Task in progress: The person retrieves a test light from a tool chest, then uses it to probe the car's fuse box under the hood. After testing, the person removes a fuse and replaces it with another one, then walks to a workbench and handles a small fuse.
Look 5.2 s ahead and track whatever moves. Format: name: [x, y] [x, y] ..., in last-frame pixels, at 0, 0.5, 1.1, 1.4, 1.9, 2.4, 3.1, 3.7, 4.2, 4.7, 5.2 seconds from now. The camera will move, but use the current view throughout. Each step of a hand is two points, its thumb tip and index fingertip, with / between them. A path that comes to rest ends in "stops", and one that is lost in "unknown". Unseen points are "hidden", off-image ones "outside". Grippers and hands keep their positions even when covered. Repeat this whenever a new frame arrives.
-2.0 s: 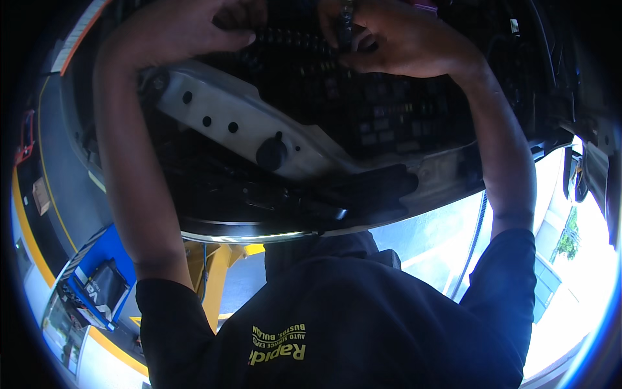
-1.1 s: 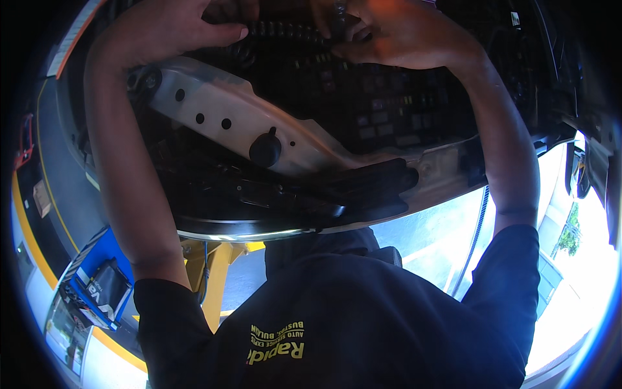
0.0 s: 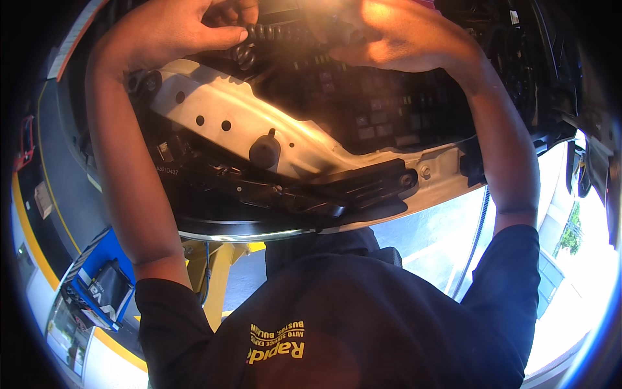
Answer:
test light with bulb and coiled black cord: [340, 18] [340, 21] [342, 22] [341, 21] [344, 25] [341, 27] [358, 20] [358, 24] stops
left hand: [251, 33]/[254, 18] [245, 40]/[243, 22] [242, 32]/[244, 20] [249, 33]/[246, 21] [236, 38]/[234, 25] [255, 39]/[249, 17] [239, 38]/[237, 25] [254, 40]/[244, 23] [258, 41]/[250, 25] [258, 37]/[253, 25] [244, 40]/[240, 22]
right hand: [348, 52]/[339, 34] [346, 50]/[338, 27] [361, 48]/[355, 36] [366, 43]/[359, 31] [348, 53]/[336, 30] [350, 55]/[343, 36] [358, 45]/[352, 22] [362, 49]/[350, 23] [360, 49]/[345, 28] [364, 51]/[355, 29] [358, 54]/[348, 26]

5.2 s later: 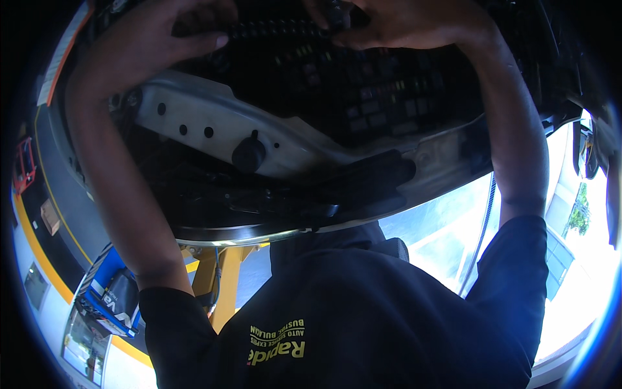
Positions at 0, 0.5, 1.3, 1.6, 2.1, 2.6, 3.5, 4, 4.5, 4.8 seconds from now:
test light with bulb and coiled black cord: [337, 13] [338, 14] [376, 24] [376, 22] [374, 17] [369, 11] [381, 12] [381, 23] [381, 18] [376, 14]
left hand: [220, 41]/[216, 22] [221, 37]/[221, 24] [250, 27]/[250, 12] [277, 18]/[270, 1] [277, 13]/outside [278, 14]/outside [283, 13]/outside [288, 16]/outside [281, 17]/outside [281, 17]/outside
right hand: [343, 41]/[328, 12] [364, 28]/[349, 17] [365, 43]/[364, 28] [363, 35]/[371, 12] [363, 28]/[358, 7] [359, 24]/[365, 3] [365, 24]/[365, 3] [372, 33]/[387, 10] [368, 28]/[386, 7] [366, 31]/[382, 12]

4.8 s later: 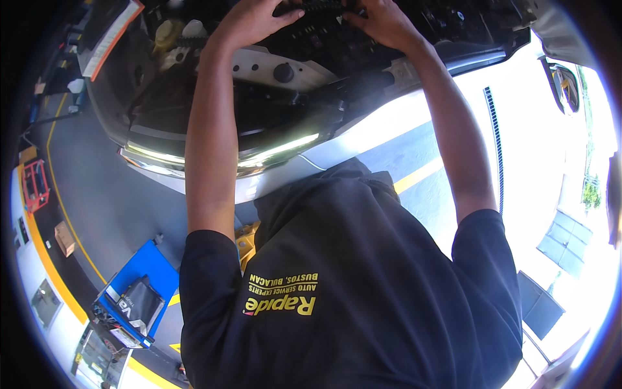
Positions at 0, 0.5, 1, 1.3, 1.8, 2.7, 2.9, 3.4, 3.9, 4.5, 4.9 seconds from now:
test light with bulb and coiled black cord: [352, 6] [346, 3] outside [349, 0] [349, 0] outside outside outside outside outside outside
left hand: [299, 9]/outside [299, 11]/[293, 2] [300, 11]/[292, 3] [299, 12]/[292, 3] [298, 13]/[290, 4] [301, 15]/[296, 4] [300, 16]/[296, 6] [297, 16]/[293, 5] [305, 21]/[298, 11] [299, 18]/[296, 6] [302, 17]/[302, 5]

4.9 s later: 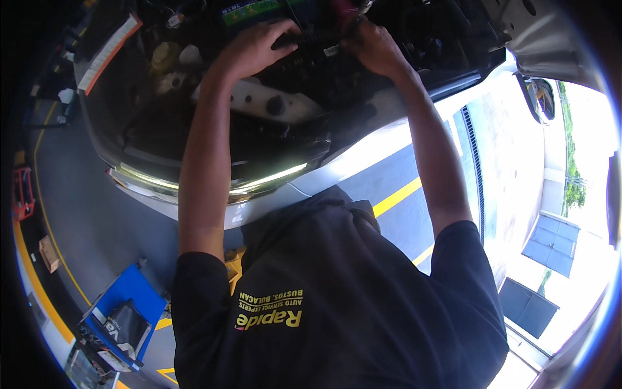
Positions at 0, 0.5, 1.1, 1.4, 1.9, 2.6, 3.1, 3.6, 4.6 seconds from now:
test light with bulb and coiled black cord: [354, 22] [355, 23] [353, 22] [357, 19] [359, 20] [356, 20] [361, 20] [361, 19] [387, 32]
right hand: [345, 43]/[346, 29] [348, 42]/[351, 30] [346, 44]/[346, 29] [347, 45]/[348, 31] [348, 45]/[348, 31] [348, 47]/[348, 33] [352, 43]/[351, 30] [351, 44]/[350, 31] [362, 49]/[366, 33]

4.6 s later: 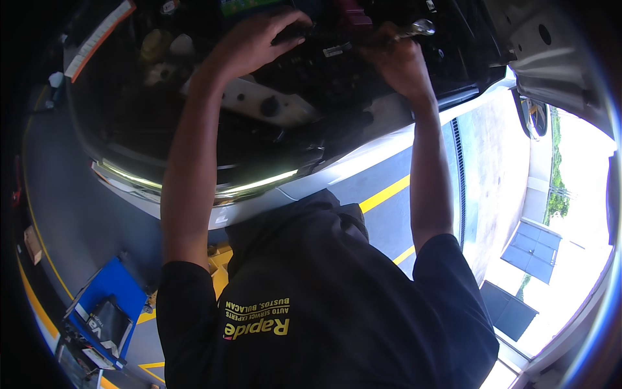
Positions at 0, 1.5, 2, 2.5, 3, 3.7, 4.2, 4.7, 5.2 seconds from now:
test light with bulb and coiled black cord: [394, 37] [426, 66] [427, 71] [423, 65] [421, 65] [418, 69] [414, 69] [420, 67] [420, 67]
left hand: [299, 40]/[305, 22] [311, 50]/[320, 34] [315, 39]/[320, 25] [307, 41]/[315, 32] [306, 42]/[314, 34] [301, 47]/[320, 34] [301, 52]/[313, 39] [307, 52]/[313, 39] [317, 53]/[317, 40]
right hand: [366, 51]/[372, 35] [382, 81]/[394, 74] [384, 74]/[395, 70] [385, 71]/[394, 67] [386, 70]/[389, 59] [383, 73]/[384, 63] stops

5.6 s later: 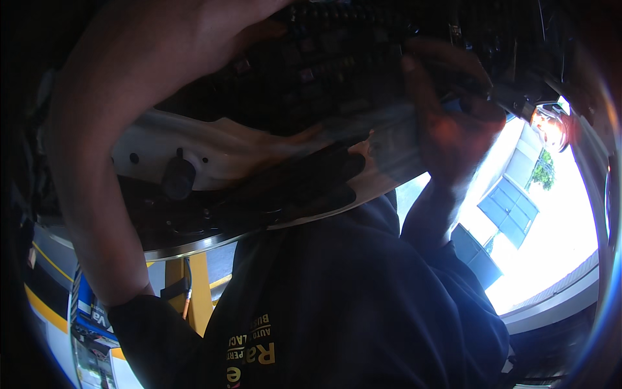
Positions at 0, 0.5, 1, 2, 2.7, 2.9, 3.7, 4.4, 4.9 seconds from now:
test light with bulb and coiled black cord: [478, 88] [478, 87] [476, 84] [472, 84] [474, 87] [472, 90] [439, 79] [436, 88] [432, 80]
left hand: [272, 31]/[272, 5] [261, 27]/[261, 1] [268, 25]/[269, 1] [268, 29]/[268, 3] [268, 27]/[271, 1] [266, 26]/[265, 3] [257, 34]/[256, 11] [255, 37]/[253, 16] [256, 26]/[253, 8]
right hand: [410, 63]/[415, 46] [412, 61]/[417, 47] [414, 55]/[416, 46] [397, 55]/[401, 32] [399, 62]/[404, 43] [395, 72]/[403, 49] [372, 87]/[370, 69] [372, 94]/[367, 87] [368, 84]/[362, 76]

